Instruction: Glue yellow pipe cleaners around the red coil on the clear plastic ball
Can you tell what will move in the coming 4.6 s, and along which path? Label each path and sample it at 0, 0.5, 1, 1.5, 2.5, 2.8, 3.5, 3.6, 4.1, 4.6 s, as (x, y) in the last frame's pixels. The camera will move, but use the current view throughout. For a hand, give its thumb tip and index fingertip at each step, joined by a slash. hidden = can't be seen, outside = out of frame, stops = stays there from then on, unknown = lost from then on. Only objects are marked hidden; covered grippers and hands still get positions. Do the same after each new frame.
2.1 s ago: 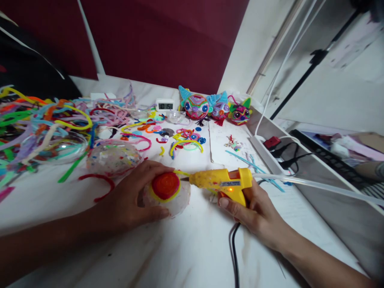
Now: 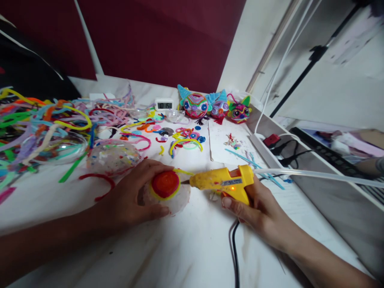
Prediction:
yellow hot glue gun: (224, 181) (221, 178) (224, 181) (224, 189) (225, 181) (224, 179) (217, 174) (223, 167) (220, 162) (218, 166)
right hand: (217, 198)/(223, 191) (216, 190)/(218, 183) (219, 195)/(222, 191) (220, 204)/(220, 199) (219, 197)/(223, 190) (218, 193)/(222, 188) (211, 188)/(215, 181) (215, 180)/(220, 175) (219, 169)/(228, 170) (199, 193)/(189, 173)

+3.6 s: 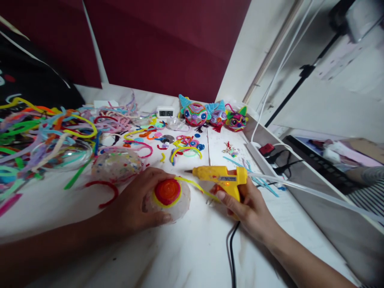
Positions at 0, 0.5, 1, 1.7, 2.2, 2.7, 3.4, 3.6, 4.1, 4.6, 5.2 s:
clear plastic ball with red coil: (169, 198) (169, 198) (169, 198) (167, 199) (168, 200) (169, 198) (172, 197) (171, 201) (169, 202) (169, 207) (169, 208)
yellow pipe cleaner: (186, 181) (188, 182) (186, 183) (185, 191) (184, 196) (184, 195) (186, 192) (186, 196) (185, 197) (185, 199) (185, 201)
left hand: (171, 212)/(172, 181) (171, 216)/(173, 182) (170, 215)/(175, 181) (173, 215)/(174, 181) (170, 214)/(176, 182) (157, 212)/(174, 179) (165, 213)/(169, 175) (160, 213)/(171, 178) (162, 220)/(178, 184) (165, 225)/(177, 185) (170, 227)/(176, 191)
right hand: (214, 188)/(219, 183) (218, 178)/(226, 178) (199, 201)/(189, 181) (194, 209)/(183, 200) (190, 212)/(178, 203) (185, 218)/(177, 201) (187, 209)/(181, 194) (184, 208)/(180, 194) (187, 210)/(180, 194) (194, 207)/(182, 202) (183, 217)/(179, 200)

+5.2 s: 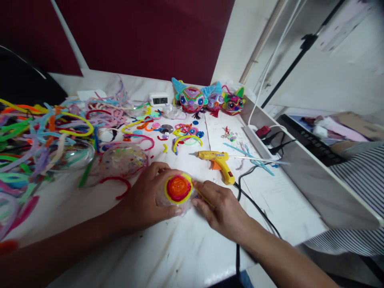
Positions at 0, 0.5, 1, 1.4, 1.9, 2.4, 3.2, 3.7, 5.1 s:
yellow hot glue gun: (218, 159) (218, 159) (218, 159) (218, 159) (218, 159) (218, 159) (217, 158) (220, 147) (222, 171)
clear plastic ball with red coil: (178, 193) (174, 182) (174, 184) stops
yellow pipe cleaner: (192, 186) (187, 175) (185, 174) (183, 174) (182, 172) (187, 171) (189, 168) (188, 167) (180, 165)
left hand: (182, 208)/(182, 178) (179, 194)/(173, 169) (174, 191)/(172, 166) (174, 192)/(173, 167) (172, 193)/(172, 168) (173, 191)/(173, 167) (174, 195)/(174, 167) (174, 200)/(175, 167) (176, 198)/(173, 164)
right hand: (193, 199)/(187, 186) (188, 180)/(179, 174) (189, 183)/(177, 171) (188, 183)/(176, 173) (188, 182)/(175, 172) (193, 179)/(185, 174) (218, 168)/(222, 171) (221, 162)/(224, 162) (215, 180)/(216, 177)

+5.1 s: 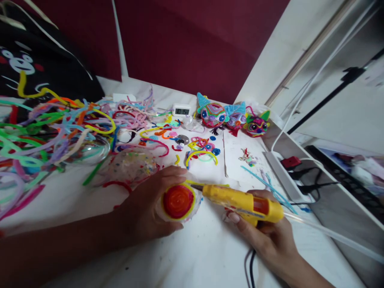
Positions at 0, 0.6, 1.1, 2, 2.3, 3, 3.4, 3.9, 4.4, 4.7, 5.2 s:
yellow hot glue gun: (243, 204) (239, 203) (239, 203) (240, 203) (245, 204) (243, 205) (247, 206) (249, 208) (245, 207) (248, 208) (251, 209)
left hand: (180, 221)/(184, 181) (180, 220)/(186, 182) (181, 222)/(187, 183) (182, 229)/(186, 183) (184, 229)/(184, 177) (186, 243)/(186, 184) (184, 239)/(182, 177) (184, 234)/(180, 175) (183, 251)/(184, 184) (184, 242)/(183, 178) (185, 235)/(182, 175)
right hand: (230, 212)/(233, 209) (228, 211)/(229, 209) (225, 214)/(229, 208) (227, 215)/(229, 207) (230, 215)/(234, 210) (227, 216)/(231, 211) (231, 218)/(237, 208) (234, 218)/(240, 206) (230, 219)/(236, 209) (233, 220)/(237, 216) (235, 220)/(240, 211)

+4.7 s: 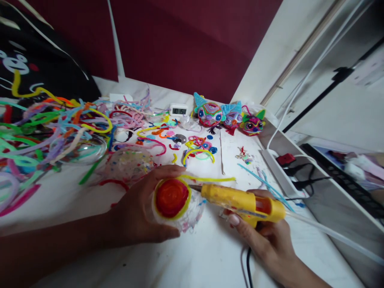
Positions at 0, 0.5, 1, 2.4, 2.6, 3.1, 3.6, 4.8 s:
yellow pipe cleaner: (192, 178) (192, 174) stops
left hand: (181, 237)/(179, 176) (181, 231)/(179, 172) stops
right hand: (229, 215)/(233, 211) (231, 215)/(235, 206) (231, 215)/(236, 208) (233, 214)/(239, 206) (231, 214)/(237, 206) (234, 216)/(237, 209) (236, 215)/(237, 211) (235, 214)/(239, 209)

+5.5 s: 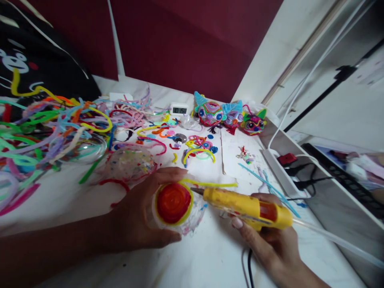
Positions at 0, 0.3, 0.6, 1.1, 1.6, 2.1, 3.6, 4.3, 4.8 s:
yellow hot glue gun: (248, 208) (247, 209) (244, 209) (244, 209) (248, 211) (245, 211) (251, 212) (238, 207) (220, 204)
clear plastic ball with red coil: (176, 206) (177, 211) (178, 213) (178, 213) (177, 211) (178, 215) (173, 202) (174, 193) (176, 197)
yellow pipe cleaner: (193, 182) (193, 186) (193, 188) (193, 188) (193, 186) (194, 189) (192, 175) (192, 173) (194, 178)
left hand: (182, 238)/(180, 179) (183, 250)/(182, 185) (183, 247)/(184, 188) (181, 252)/(183, 188) (183, 245)/(183, 184) (184, 247)/(186, 189) (180, 233)/(176, 174) (177, 214)/(177, 174) (178, 216)/(181, 179)
right hand: (236, 216)/(239, 209) (237, 215)/(238, 212) (234, 216)/(237, 214) (233, 217)/(235, 217) (237, 219)/(239, 212) (235, 217)/(237, 213) (237, 219)/(241, 212) (228, 225)/(238, 219) (215, 183)/(204, 172)

